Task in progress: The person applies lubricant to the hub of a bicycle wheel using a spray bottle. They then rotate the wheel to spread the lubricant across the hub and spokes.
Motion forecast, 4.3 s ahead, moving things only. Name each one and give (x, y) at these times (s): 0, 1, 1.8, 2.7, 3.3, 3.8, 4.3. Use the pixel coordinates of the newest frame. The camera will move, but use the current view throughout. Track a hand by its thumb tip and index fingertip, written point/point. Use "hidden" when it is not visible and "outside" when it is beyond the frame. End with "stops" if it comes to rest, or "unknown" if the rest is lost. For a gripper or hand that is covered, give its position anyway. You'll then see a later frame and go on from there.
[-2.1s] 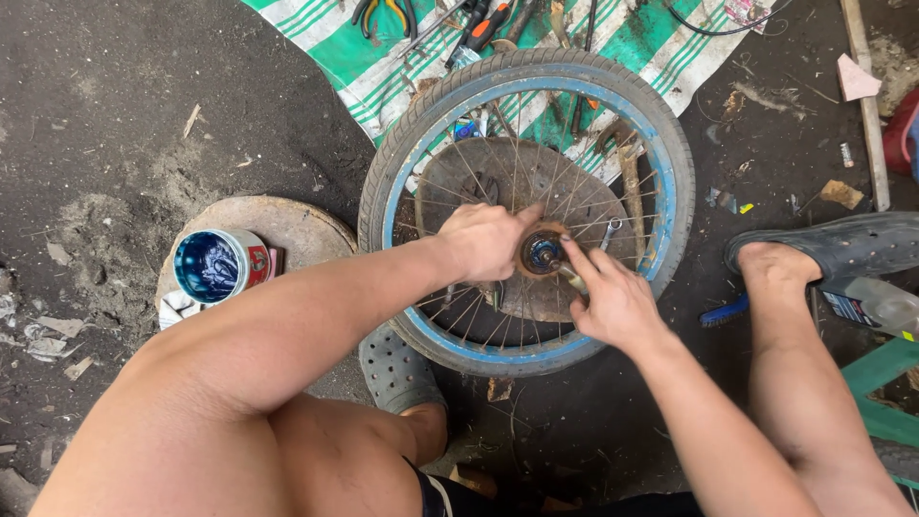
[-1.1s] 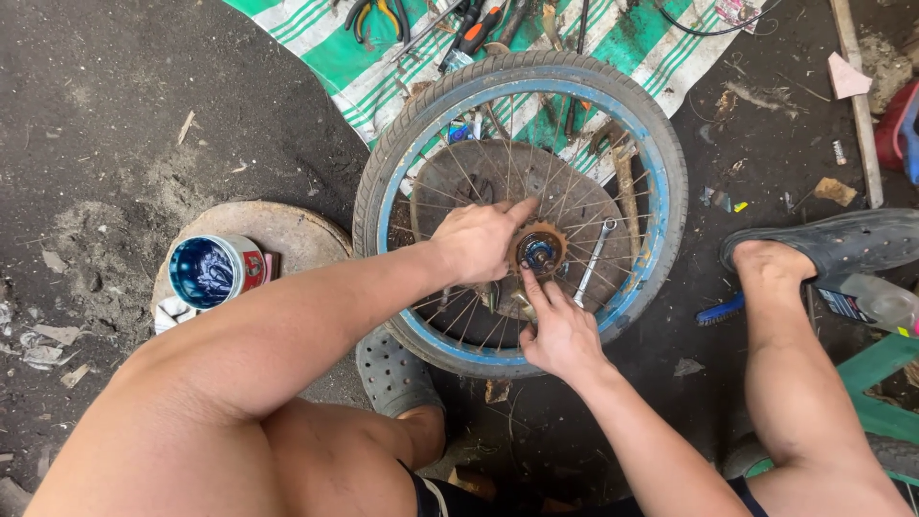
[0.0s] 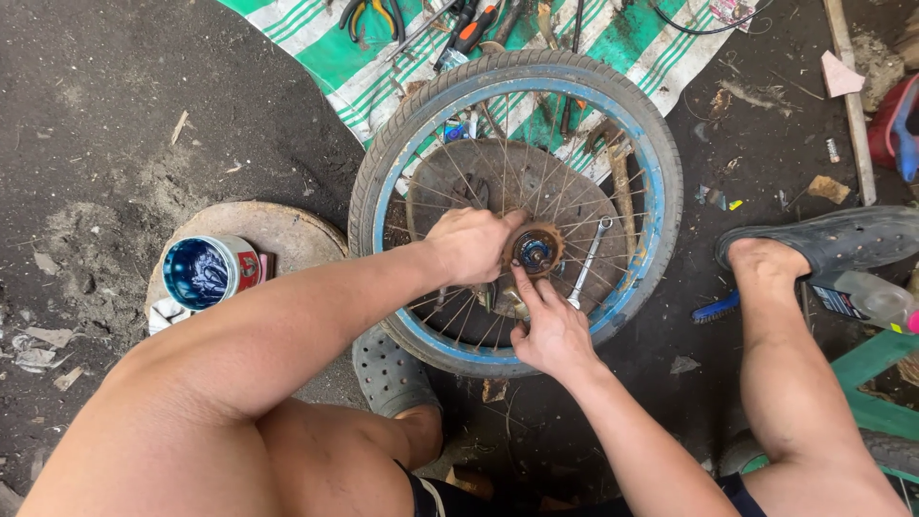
small spray bottle with gold cap: (518, 309) (515, 313) (516, 316) (524, 319) (549, 306) stops
left hand: (497, 256)/(523, 215) (491, 265)/(524, 226) (497, 253)/(538, 210) (499, 253)/(543, 207) (499, 257)/(546, 202) (482, 290)/(514, 252) (494, 270)/(530, 216)
right hand: (525, 332)/(515, 262) (520, 339)/(517, 266) (520, 341)/(520, 269) (525, 343)/(528, 269) (550, 329)/(556, 259) (555, 323)/(556, 251) (555, 323)/(555, 249)

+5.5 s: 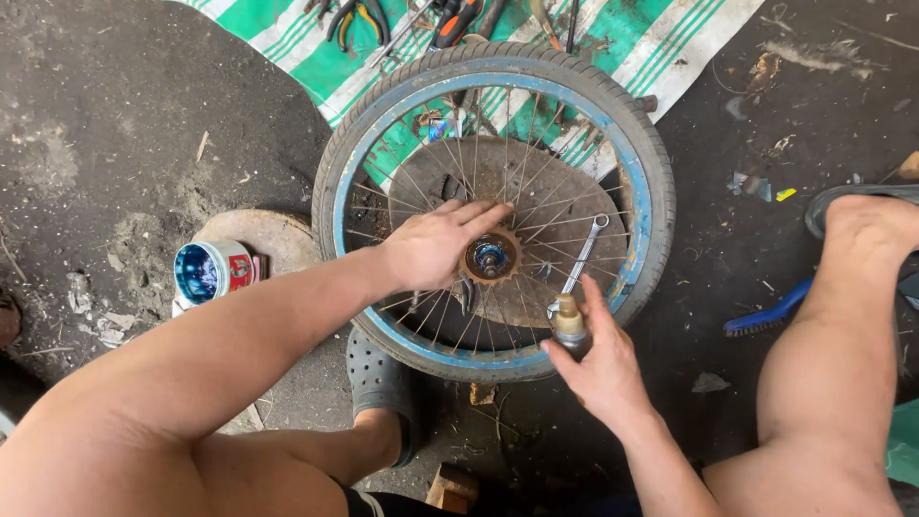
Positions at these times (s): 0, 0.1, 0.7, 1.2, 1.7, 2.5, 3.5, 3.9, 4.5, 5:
left hand: (443, 254)/(500, 203) (449, 252)/(500, 209) (454, 240)/(487, 198) (412, 330)/(475, 315) (432, 266)/(481, 226) (417, 306)/(465, 283) (450, 248)/(509, 206) (431, 277)/(470, 245) (437, 275)/(472, 240) (453, 254)/(505, 223)
right hand: (547, 348)/(587, 276) (542, 351)/(582, 278) (541, 340)/(580, 273) (543, 334)/(581, 270) (544, 336)/(583, 270) (538, 334)/(577, 269) stops

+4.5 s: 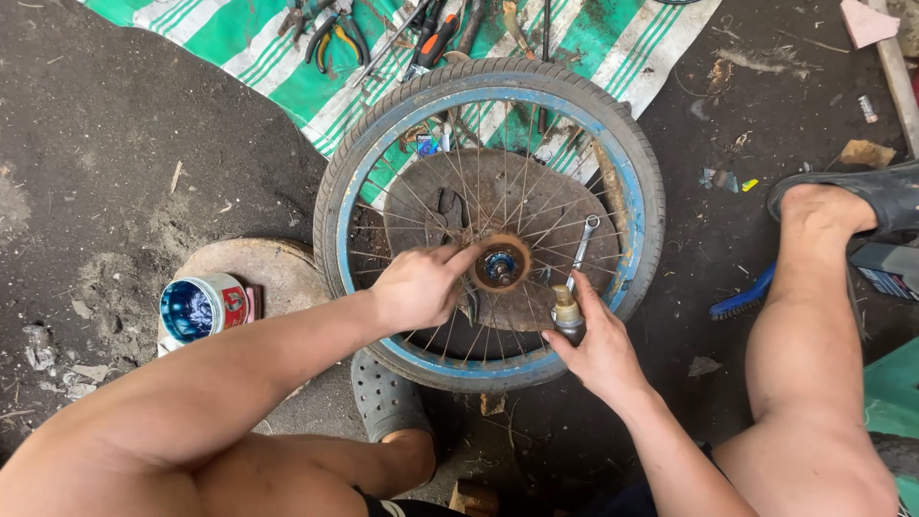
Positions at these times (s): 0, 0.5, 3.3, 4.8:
bicycle wheel with blue rim: (490, 225) (490, 226) (482, 251) (498, 227)
small spray bottle with gold cap: (567, 314) (568, 317) outside outside
left hand: (447, 289)/(478, 252) (462, 267)/(511, 232) (579, 115)/(531, 92) (543, 137)/(459, 106)
right hand: (545, 335)/(575, 267) (546, 336)/(576, 267) outside outside

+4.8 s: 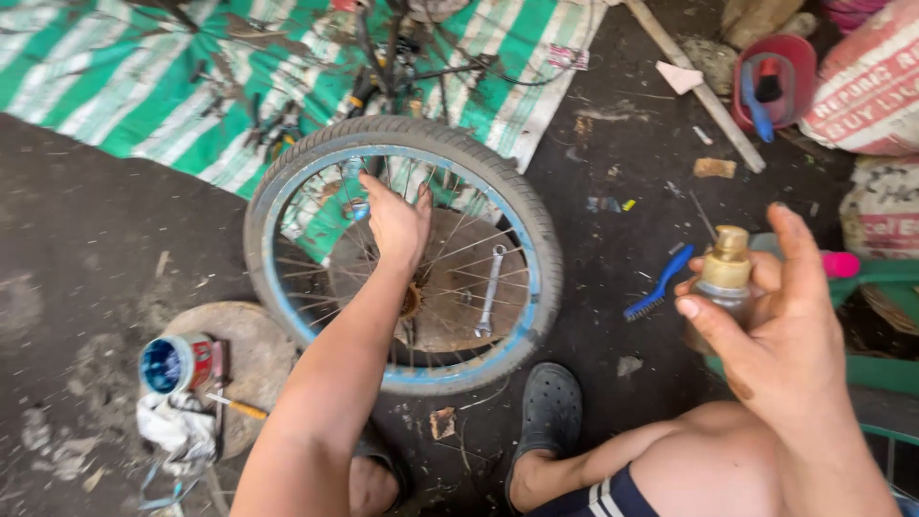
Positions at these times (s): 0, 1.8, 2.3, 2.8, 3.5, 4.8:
bicycle wheel with blue rim: (404, 258) (287, 315) (324, 303) (335, 319) (306, 380) (357, 366)
small spray bottle with gold cap: (721, 290) hidden hidden (640, 294) (496, 410) (516, 373)
left hand: (421, 186)/(358, 173) outside outside outside (57, 443)/(53, 314) (107, 422)/(132, 304)

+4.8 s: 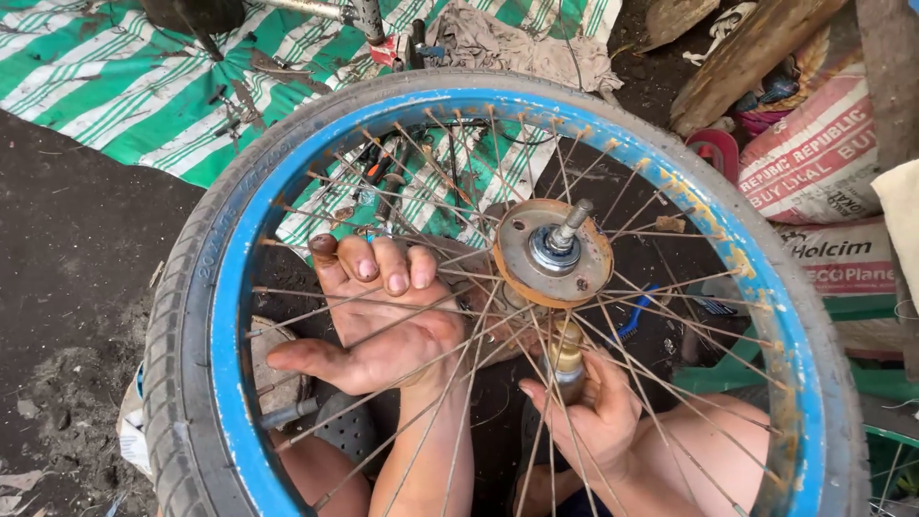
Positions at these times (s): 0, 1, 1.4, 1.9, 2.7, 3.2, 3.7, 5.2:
bicycle wheel with blue rim: (510, 316) (513, 318) (515, 317) (517, 310) (458, 283) (429, 288) (440, 291) (424, 284)
small spray bottle with gold cap: (567, 365) (580, 373) (582, 395) (595, 394) (621, 337) (589, 334) (601, 323) (599, 301)
left hand: (273, 366)/(330, 252) (299, 364)/(356, 250) (314, 368)/(365, 259) (342, 389)/(373, 261) (357, 347)/(364, 262) (340, 355)/(347, 271) (340, 339)/(346, 269) (337, 324)/(349, 276)
right hand: (527, 390)/(583, 356) (541, 406)/(571, 343) (573, 404)/(573, 332) (595, 393)/(600, 334) (608, 317)/(615, 276) (575, 319)/(580, 271) (584, 298)/(583, 257) (583, 288)/(595, 238)

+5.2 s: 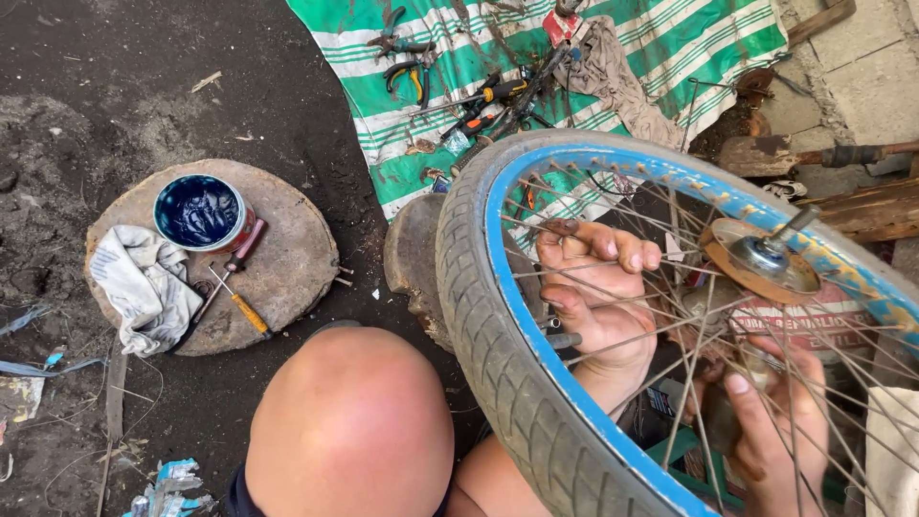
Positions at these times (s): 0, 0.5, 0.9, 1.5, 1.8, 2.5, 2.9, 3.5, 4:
bicycle wheel with blue rim: (704, 323) (708, 322) (721, 322) (701, 324) (695, 328) (723, 317) (714, 315) stops
small spray bottle with gold cap: (740, 395) (752, 389) (778, 388) (725, 383) (695, 392) (678, 380) (680, 384) (675, 388) (676, 397)
left hand: (554, 300)/(570, 254) (572, 305)/(580, 250) (550, 282)/(583, 253) (510, 264)/(558, 246) (513, 262)/(565, 227) (569, 307)/(599, 226) (556, 311)/(592, 225) (548, 312)/(581, 221) (546, 316)/(587, 225)
right hand: (734, 378)/(762, 341) (748, 373)/(776, 345) (777, 370)/(784, 331) (708, 365)/(732, 342) (686, 372)/(713, 350) (708, 380)/(720, 354) (713, 379)/(725, 355) (706, 374)/(720, 359) (700, 382)/(730, 367)

